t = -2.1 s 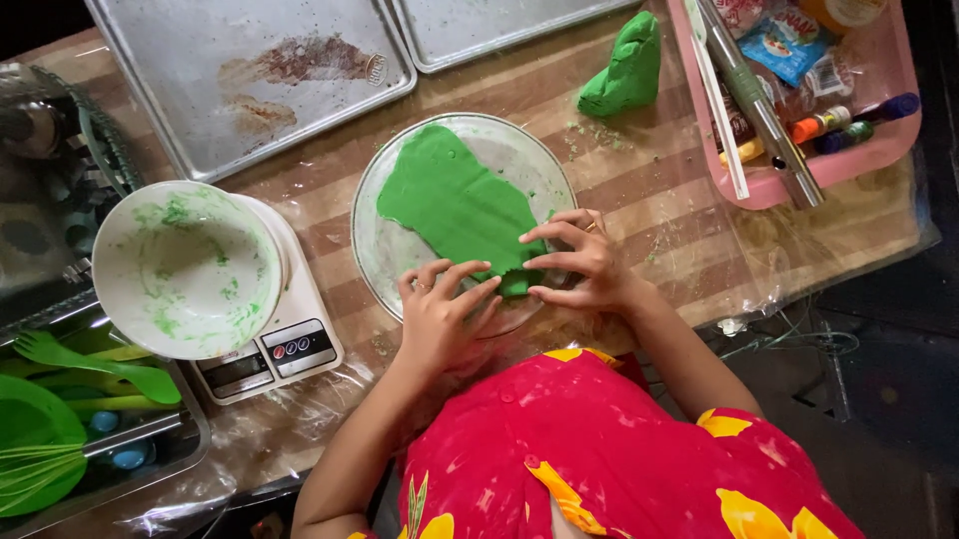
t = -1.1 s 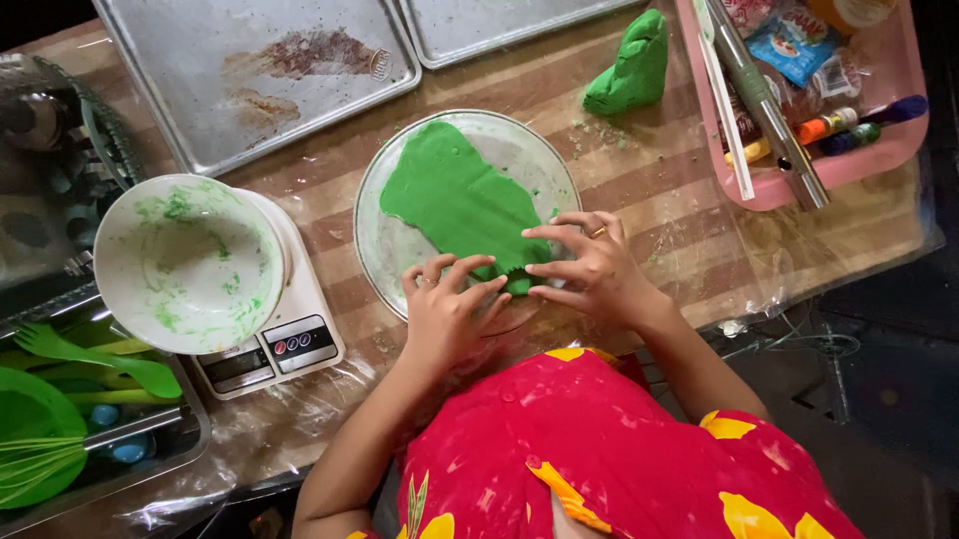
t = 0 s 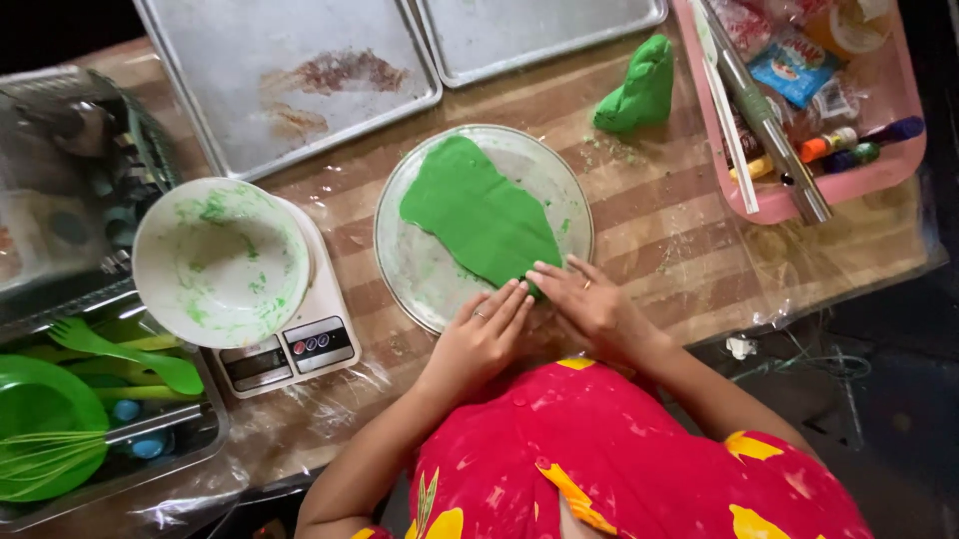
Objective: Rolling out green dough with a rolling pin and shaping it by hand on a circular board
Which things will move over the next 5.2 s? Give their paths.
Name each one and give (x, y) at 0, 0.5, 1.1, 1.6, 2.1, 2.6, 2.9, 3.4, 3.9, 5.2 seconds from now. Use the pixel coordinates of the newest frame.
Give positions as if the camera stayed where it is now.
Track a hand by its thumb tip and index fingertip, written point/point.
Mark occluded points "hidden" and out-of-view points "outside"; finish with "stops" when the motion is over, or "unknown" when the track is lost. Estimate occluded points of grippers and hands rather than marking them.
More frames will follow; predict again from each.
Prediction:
left hand: (526, 329)/(532, 303) (528, 333)/(528, 299) (517, 327)/(520, 307) (513, 328)/(520, 310) (503, 309)/(505, 275) stops
right hand: (551, 310)/(529, 280) (543, 311)/(531, 277) (542, 297)/(540, 281) (543, 296)/(542, 282) (518, 302)/(515, 292) stops

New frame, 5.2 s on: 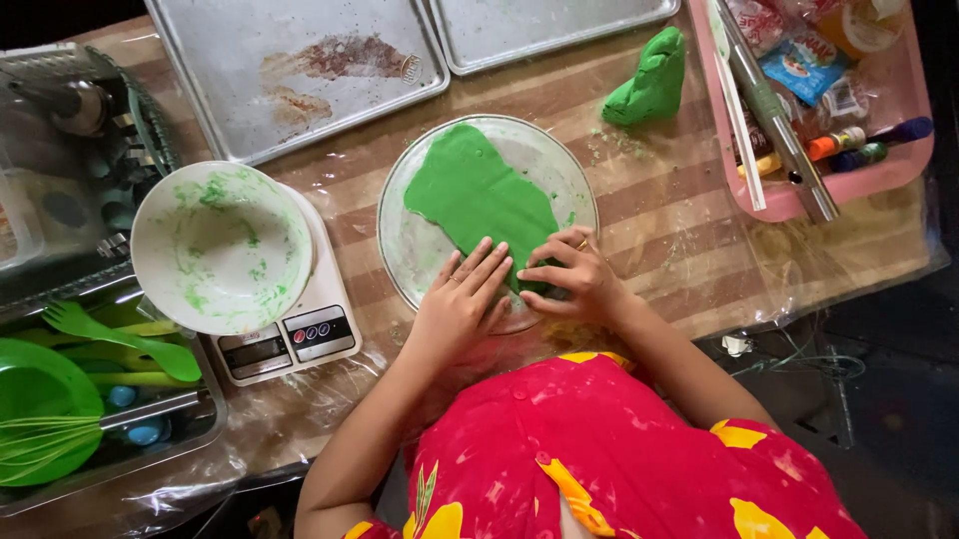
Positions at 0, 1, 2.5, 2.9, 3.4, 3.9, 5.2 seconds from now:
right hand: (522, 292)/(521, 276) (521, 293)/(520, 283) (532, 293)/(536, 270) stops

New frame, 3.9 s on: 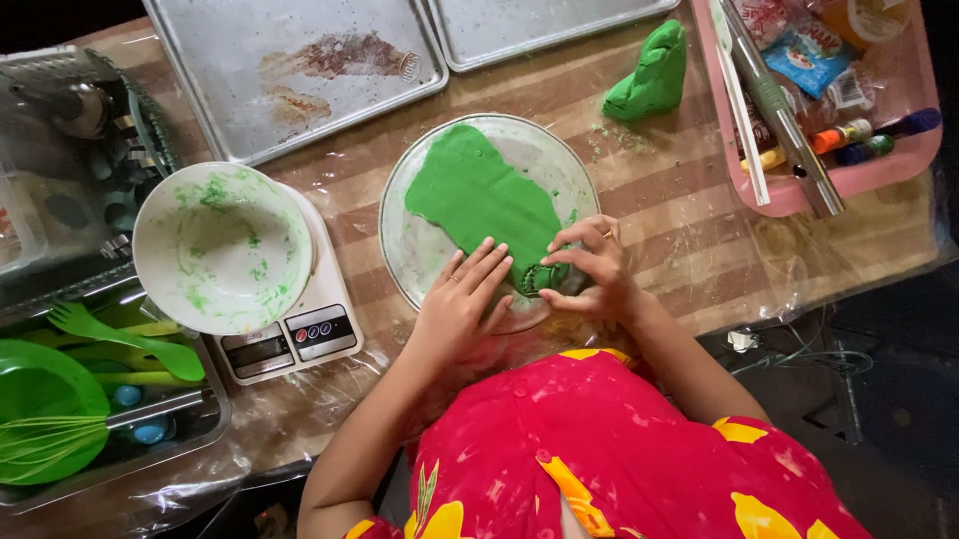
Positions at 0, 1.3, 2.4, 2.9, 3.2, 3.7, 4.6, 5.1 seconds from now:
small fluted metal cookie cutter: (539, 277) (538, 278) (536, 292) (537, 291) (535, 292) (535, 291) (535, 291) (559, 265)
left hand: (511, 298)/(513, 260) (513, 295)/(514, 261) (538, 328)/(509, 238) stops
right hand: (539, 292)/(546, 266) (541, 288)/(544, 269) (539, 306)/(544, 287) (540, 303)/(544, 283) (539, 305)/(541, 286) (541, 308)/(545, 286) (540, 300)/(542, 283) (551, 279)/(555, 251)

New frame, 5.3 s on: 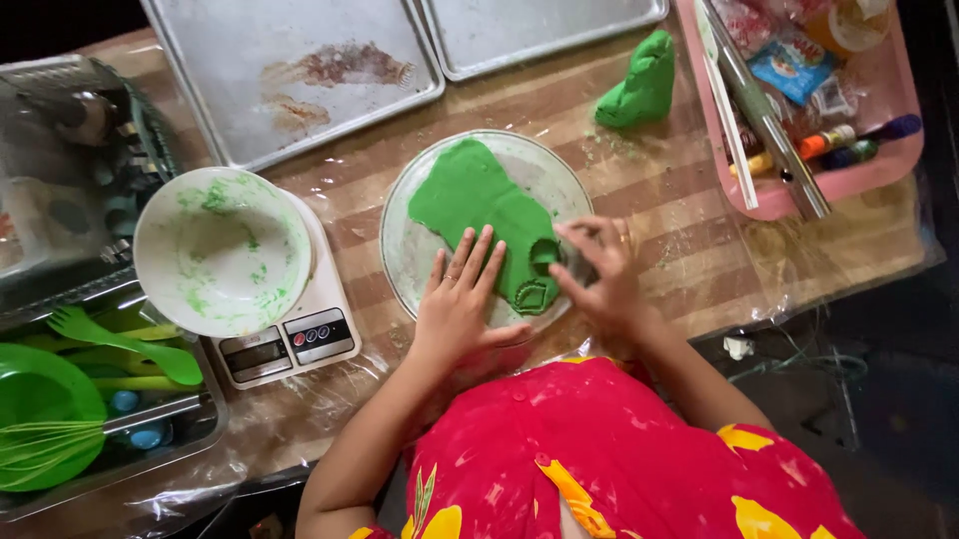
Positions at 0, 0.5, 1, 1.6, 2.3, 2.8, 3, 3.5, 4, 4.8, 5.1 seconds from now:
small green dough cutout: (532, 296) (530, 297) (528, 298) (528, 299) (528, 300) (527, 299) (532, 286) (496, 253) (473, 268) stops
left hand: (532, 332)/(503, 245) (530, 332)/(503, 246) (528, 329)/(502, 247) (526, 329)/(503, 247) (525, 331)/(503, 249) (527, 331)/(503, 247) (527, 332)/(502, 249) (503, 312)/(478, 253) (467, 280)/(463, 270) (471, 285)/(466, 271) (477, 286)/(469, 269)
right hand: (550, 267)/(555, 232) (530, 308)/(531, 287) (528, 304)/(531, 290) (526, 308)/(525, 289) (538, 311)/(539, 296) (542, 307)/(536, 305) (532, 298)/(525, 289) (500, 269)/(483, 215) (483, 280)/(485, 233) stops

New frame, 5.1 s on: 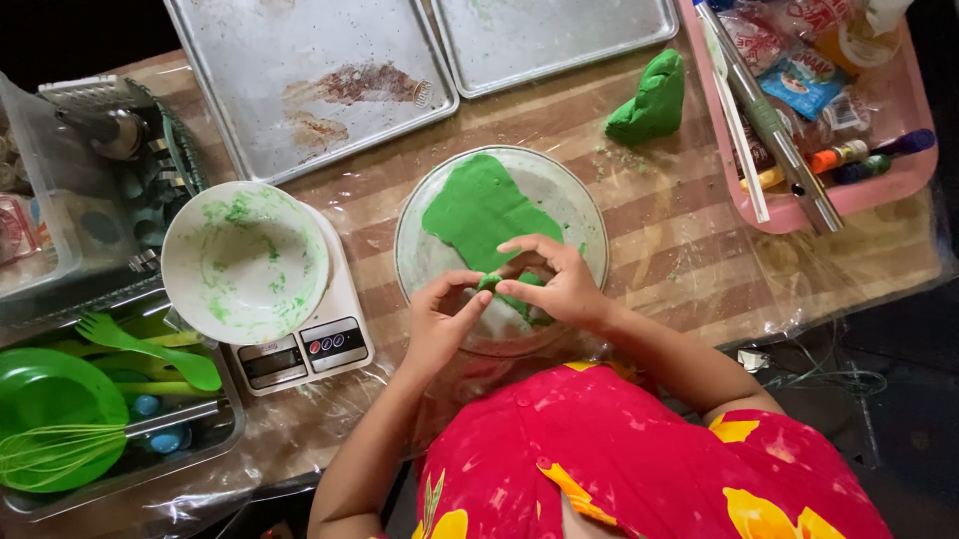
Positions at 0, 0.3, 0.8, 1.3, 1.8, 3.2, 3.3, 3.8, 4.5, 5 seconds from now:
left hand: (489, 294)/(481, 276) (473, 284)/(470, 273) (491, 296)/(482, 283) (493, 299)/(489, 288) (492, 298)/(486, 286) (482, 290)/(484, 282) (481, 290)/(484, 282) (480, 288)/(485, 291) (479, 297)/(490, 280) (483, 297)/(488, 275)
right hand: (499, 289)/(499, 246) (495, 302)/(490, 260) (502, 281)/(500, 279) (505, 280)/(505, 285) (512, 267)/(516, 275) (503, 292)/(500, 260) (502, 291)/(498, 260) (500, 295)/(494, 278) (507, 287)/(501, 259) (507, 287)/(503, 255)

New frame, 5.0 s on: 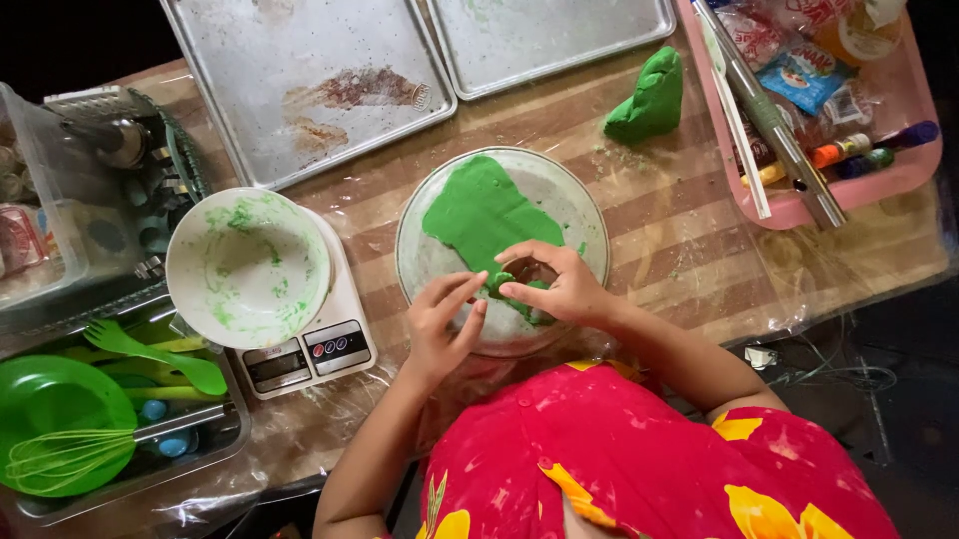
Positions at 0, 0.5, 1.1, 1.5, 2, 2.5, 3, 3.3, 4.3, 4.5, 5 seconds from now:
left hand: (483, 299)/(487, 277) (488, 303)/(489, 274) (492, 302)/(492, 272) (492, 295)/(494, 279) (491, 298)/(492, 268) (490, 293)/(487, 270) (497, 298)/(491, 283) (492, 295)/(487, 284) (501, 310)/(475, 268) (485, 298)/(467, 270) (490, 304)/(487, 291)
right hand: (507, 288)/(502, 257) (510, 284)/(506, 256) (509, 280)/(508, 252) (506, 283)/(504, 254) (501, 290)/(498, 259) (498, 294)/(494, 265) (501, 294)/(499, 263) (497, 294)/(494, 274) (504, 300)/(501, 295) (506, 291)/(503, 283) (507, 279)/(494, 262)

